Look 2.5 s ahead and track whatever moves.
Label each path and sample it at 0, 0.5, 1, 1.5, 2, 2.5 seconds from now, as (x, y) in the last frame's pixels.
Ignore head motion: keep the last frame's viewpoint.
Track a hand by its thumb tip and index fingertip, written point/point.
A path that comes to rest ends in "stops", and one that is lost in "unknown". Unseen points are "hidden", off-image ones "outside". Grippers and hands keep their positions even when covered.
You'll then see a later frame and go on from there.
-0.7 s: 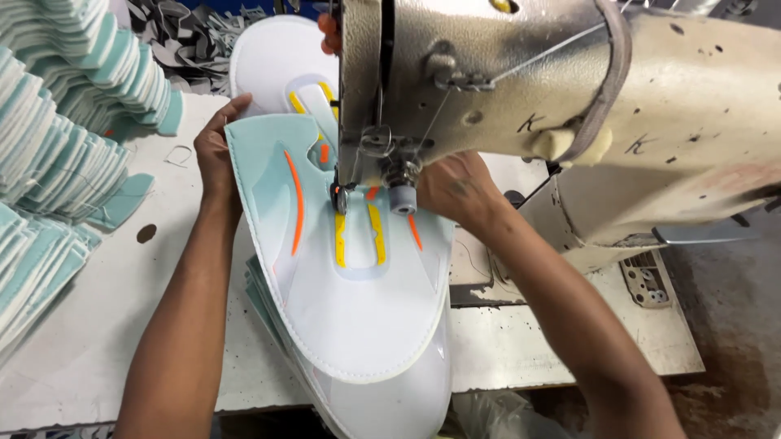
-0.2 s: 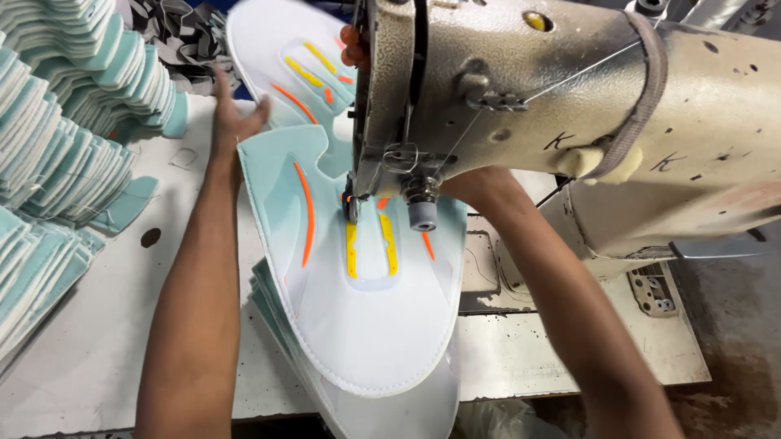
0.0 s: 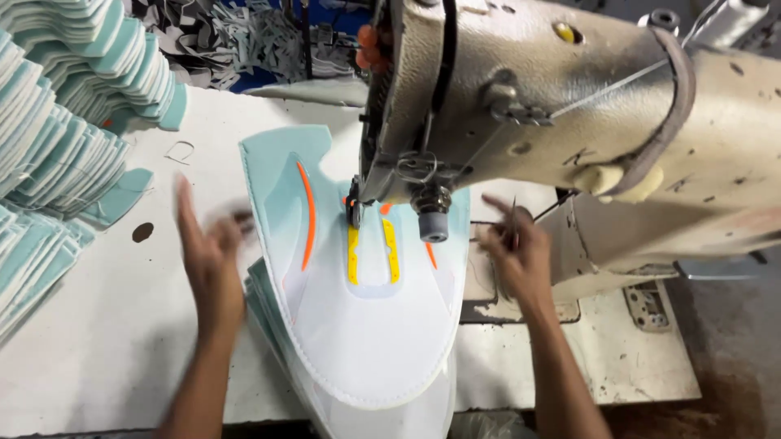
white and teal shoe upper: (371, 266) (370, 263) (371, 241) (380, 244) (382, 248) (382, 241)
red-handled thread snips: (512, 232) (481, 255) (477, 230) (471, 293) hidden hidden
left hand: (242, 217)/(189, 181) (341, 309)/(327, 266) (341, 275)/(330, 233) (324, 241)/(317, 188) (363, 304)/(338, 260) (337, 271)/(333, 228)
right hand: (480, 227)/(487, 199) (446, 263)/(446, 238) (445, 238)/(445, 216) (428, 300)/(427, 282) (396, 370)/(381, 336) (470, 194)/(474, 182)

